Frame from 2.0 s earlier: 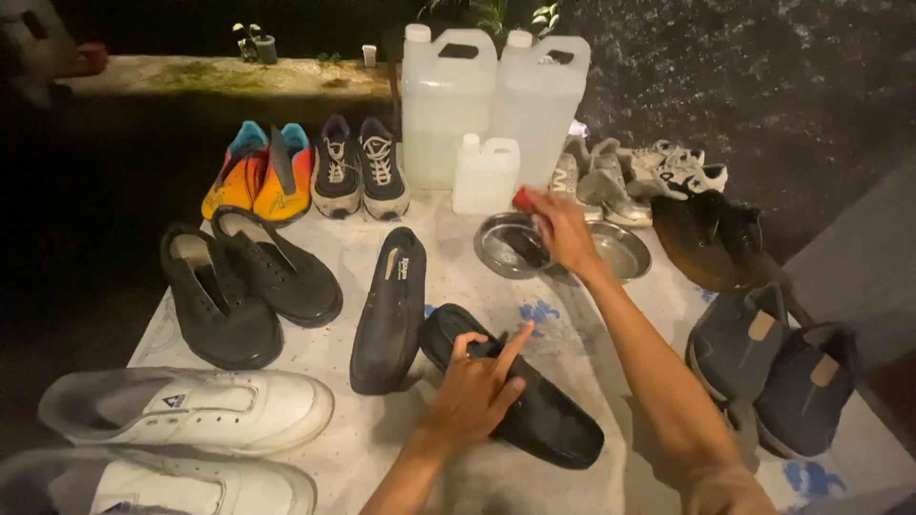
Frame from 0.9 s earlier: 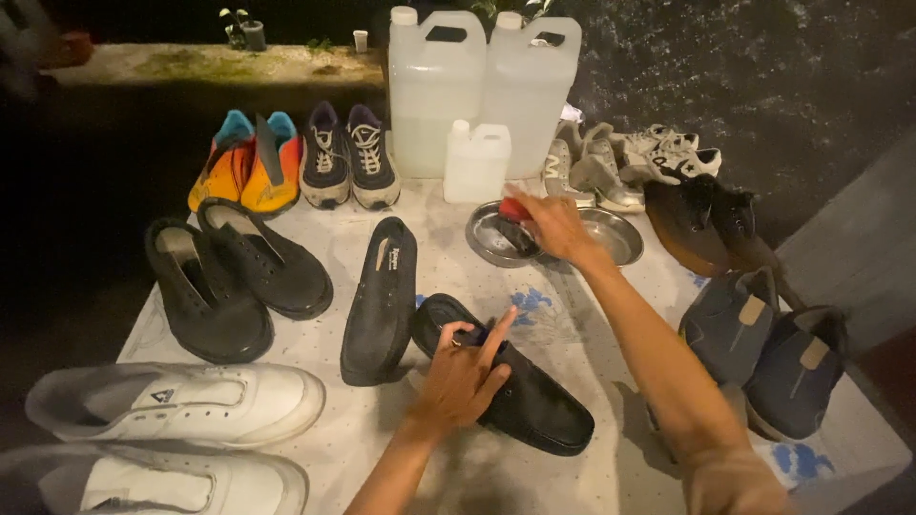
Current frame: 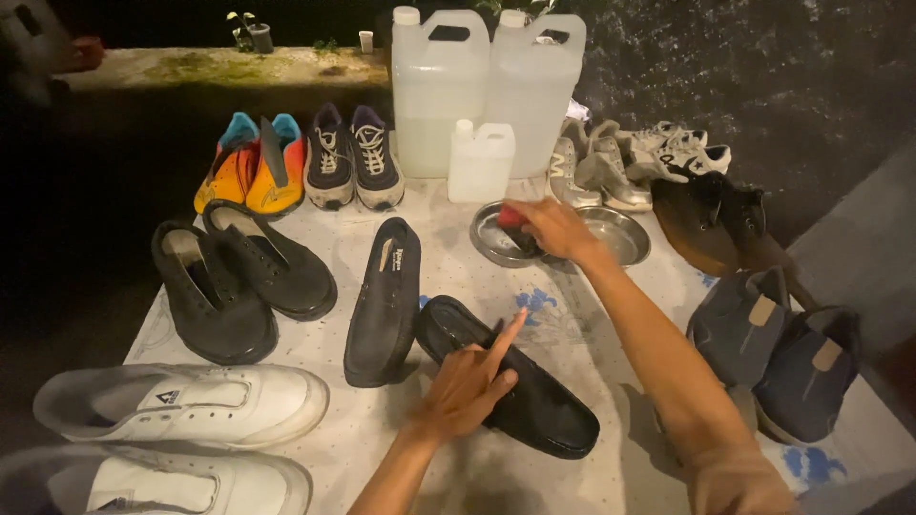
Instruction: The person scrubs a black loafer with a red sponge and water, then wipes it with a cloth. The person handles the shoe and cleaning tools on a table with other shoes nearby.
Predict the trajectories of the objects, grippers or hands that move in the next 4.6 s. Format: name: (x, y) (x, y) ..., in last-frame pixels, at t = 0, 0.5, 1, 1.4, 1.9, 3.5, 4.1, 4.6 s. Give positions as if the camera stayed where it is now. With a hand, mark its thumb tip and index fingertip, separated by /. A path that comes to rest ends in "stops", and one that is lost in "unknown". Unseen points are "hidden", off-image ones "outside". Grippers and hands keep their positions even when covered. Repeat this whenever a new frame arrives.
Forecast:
black loafer: (507, 378) (506, 380) (514, 359) (516, 366) (517, 367) (517, 357) (515, 363) (515, 367)
red scrubbing sponge: (514, 216) (515, 209) (518, 188) (519, 201) (512, 197) (514, 202) (509, 219) (523, 199)
left hand: (518, 371)/(524, 310) (520, 376)/(522, 310) (510, 375)/(511, 299) (515, 376)/(518, 303) (501, 360)/(503, 296) (475, 346)/(488, 295) (469, 329)/(491, 289) (463, 330)/(491, 287)
right hand: (528, 225)/(505, 200) (524, 221)/(507, 187) (525, 206)/(513, 173) (526, 218)/(517, 174) (518, 216)/(506, 175) (520, 220)/(506, 188) (518, 219)/(506, 199) (522, 214)/(514, 183)

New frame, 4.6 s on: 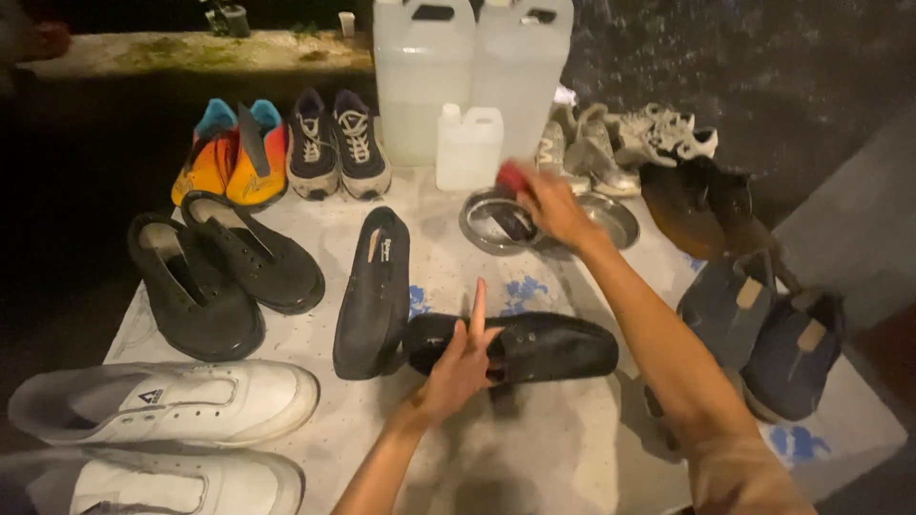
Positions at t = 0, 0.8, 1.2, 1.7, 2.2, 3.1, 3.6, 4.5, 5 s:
black loafer: (510, 348) (510, 344) (511, 338) (508, 339) (510, 338) (519, 326) stops
red scrubbing sponge: (514, 179) (539, 171) (592, 194) (588, 216) (609, 189) (615, 193) (610, 192) (612, 195) (606, 190)
left hand: (457, 312)/(483, 269) (458, 323)/(486, 277) (460, 319)/(501, 286) (453, 317)/(497, 287) (461, 326)/(485, 281) stops
right hand: (513, 194)/(504, 163) (533, 175)/(537, 150) (589, 209)/(592, 183) (585, 229)/(589, 209) (601, 204)/(615, 175) (606, 208)/(619, 176) (600, 207)/(617, 180) (602, 208)/(618, 175) (609, 201)/(615, 168)

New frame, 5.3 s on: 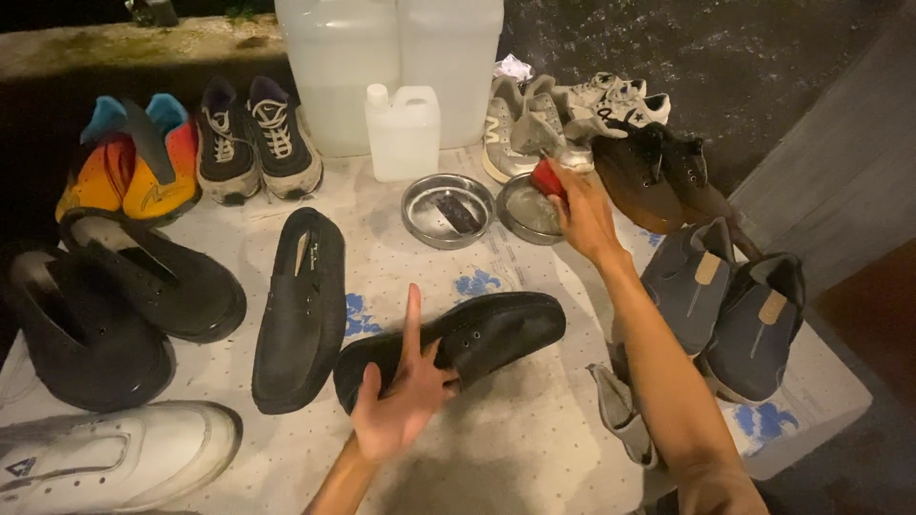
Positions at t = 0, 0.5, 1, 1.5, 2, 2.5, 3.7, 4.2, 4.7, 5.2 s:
red scrubbing sponge: (548, 180) (546, 181) (552, 172) (556, 169) (556, 169) (548, 182) (576, 156) (571, 155) (551, 183) (557, 166)
left hand: (371, 360)/(414, 287) (372, 359)/(419, 287) (373, 356)/(421, 286) (374, 357)/(418, 286) (372, 356)/(420, 285) (370, 356)/(419, 286) (372, 355)/(410, 288) (376, 351)/(420, 287) (379, 353)/(426, 287) (420, 338)/(440, 290)
right hand: (554, 192)/(552, 157) (559, 199)/(547, 160) (563, 192)/(555, 151) (567, 194)/(554, 155) (569, 203)/(556, 156) (556, 193)/(552, 150) (576, 183)/(569, 146) (570, 182)/(566, 148) (566, 188)/(551, 157) (564, 182)/(561, 148)

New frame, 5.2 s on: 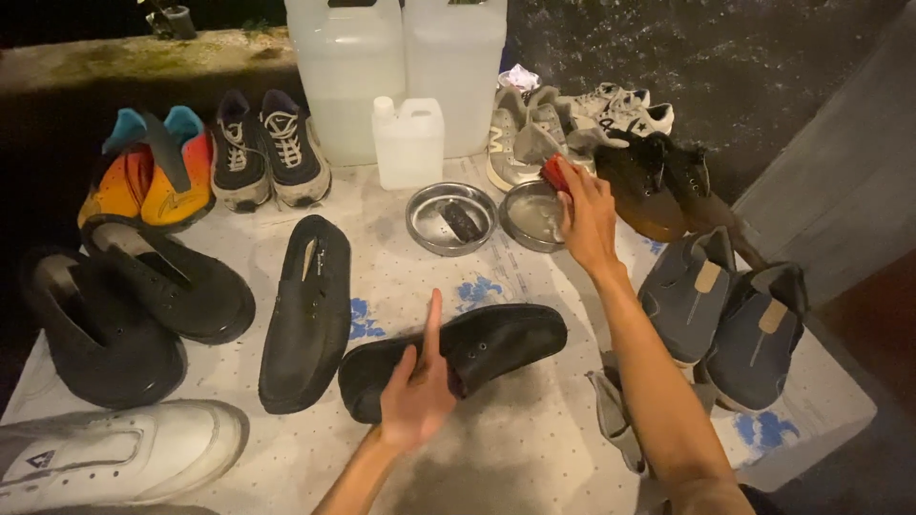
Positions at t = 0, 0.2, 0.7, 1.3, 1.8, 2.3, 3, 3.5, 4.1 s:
black loafer: (452, 358) (455, 363) (455, 354) (454, 359) (452, 354) (443, 331) (442, 330) (444, 340) (449, 345)
red scrubbing sponge: (557, 176) (554, 179) (559, 178) (578, 190) (568, 198) (567, 182) (536, 209) (504, 314) (485, 325)
left hand: (420, 344)/(440, 297) (424, 340)/(447, 290) (420, 327)/(445, 278) (426, 325)/(452, 285) (418, 331)/(437, 276) (432, 324)/(439, 317) (389, 312)/(422, 273) (414, 327)/(423, 281) (417, 338)/(427, 288)
right hand: (564, 192)/(560, 159) (561, 194)/(557, 161) (564, 193)/(562, 162) (594, 182)/(595, 158) (573, 181)/(565, 172) (539, 201)/(584, 163) (516, 215)/(537, 177) (473, 329)/(502, 284) (475, 354)/(492, 304)

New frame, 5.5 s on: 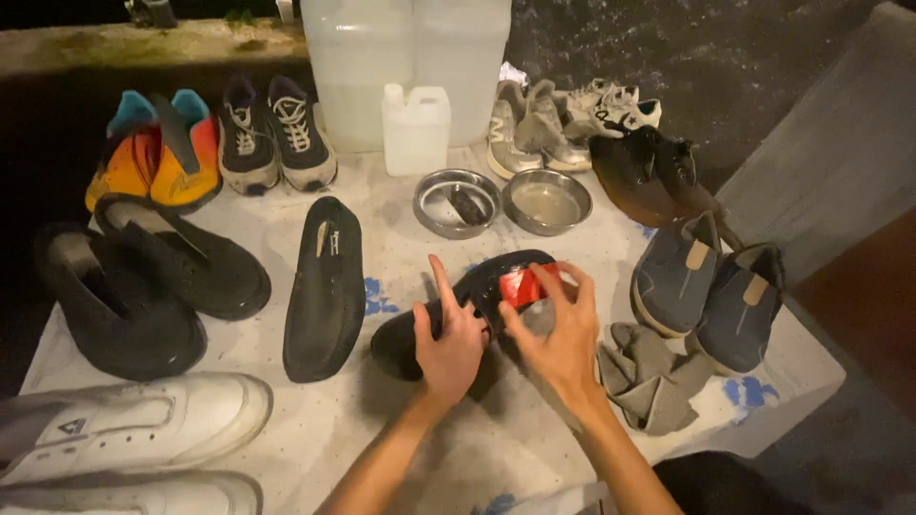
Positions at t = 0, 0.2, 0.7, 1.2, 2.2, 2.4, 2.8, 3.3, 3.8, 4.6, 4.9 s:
red scrubbing sponge: (527, 285) (526, 293) (530, 296) (532, 305) (511, 311) (528, 305) (524, 293) (531, 286) (543, 271) (544, 258) (552, 252)
left hand: (414, 309)/(435, 263) (410, 304)/(436, 258) (402, 300)/(439, 257) (394, 297)/(439, 255) (404, 266)/(448, 237) (422, 265)/(452, 243) (434, 239)/(457, 232) (430, 242)/(457, 235) (436, 252)/(461, 242) (443, 267)/(465, 245) (444, 272)/(464, 245)
right hand: (495, 315)/(525, 272) (494, 326)/(521, 281) (496, 335)/(525, 284) (499, 340)/(530, 293) (489, 338)/(519, 292) (501, 327)/(531, 285) (504, 327)/(523, 276) (515, 315)/(526, 265) (530, 307)/(535, 253) (516, 283)/(538, 244) (514, 276)/(543, 242)

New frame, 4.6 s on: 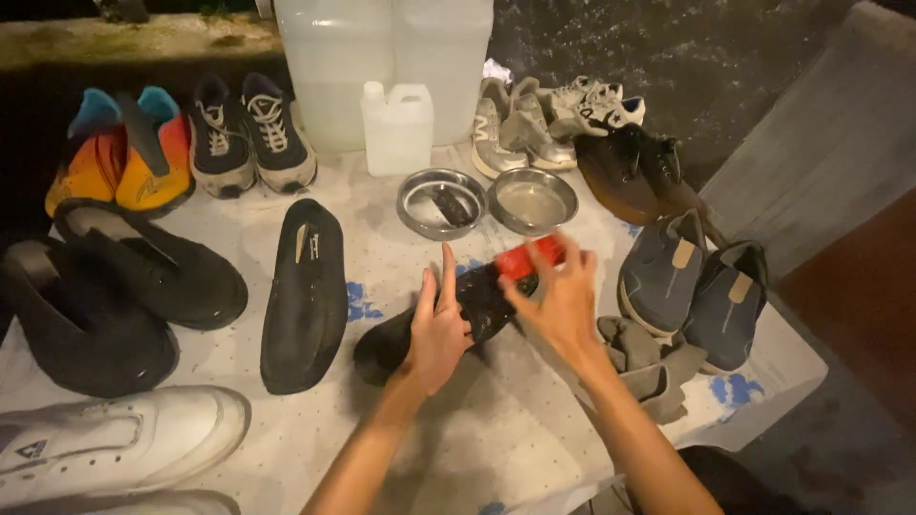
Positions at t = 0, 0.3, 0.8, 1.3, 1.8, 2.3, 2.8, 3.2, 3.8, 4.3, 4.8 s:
red scrubbing sponge: (528, 259) (536, 253) (526, 266) (521, 266) (497, 267) (534, 257) (553, 253) (557, 262) (540, 279) (513, 310) (497, 323)
left hand: (424, 272)/(447, 247) (425, 276)/(446, 247) (423, 276)/(446, 249) (428, 275)/(450, 245) (435, 283)/(445, 252) (437, 286)/(445, 257) (434, 281)/(445, 250) (430, 279)/(447, 249) (428, 279)/(447, 248) (419, 273)/(443, 248) (403, 274)/(438, 250)
right hand: (500, 285)/(522, 245) (498, 278)/(527, 243) (492, 303)/(518, 257) (491, 288)/(515, 250) (477, 292)/(498, 250) (507, 284)/(532, 242) (526, 282)/(550, 238) (528, 297)/(550, 251) (526, 306)/(541, 257) (492, 342)/(513, 286) (473, 358)/(498, 301)

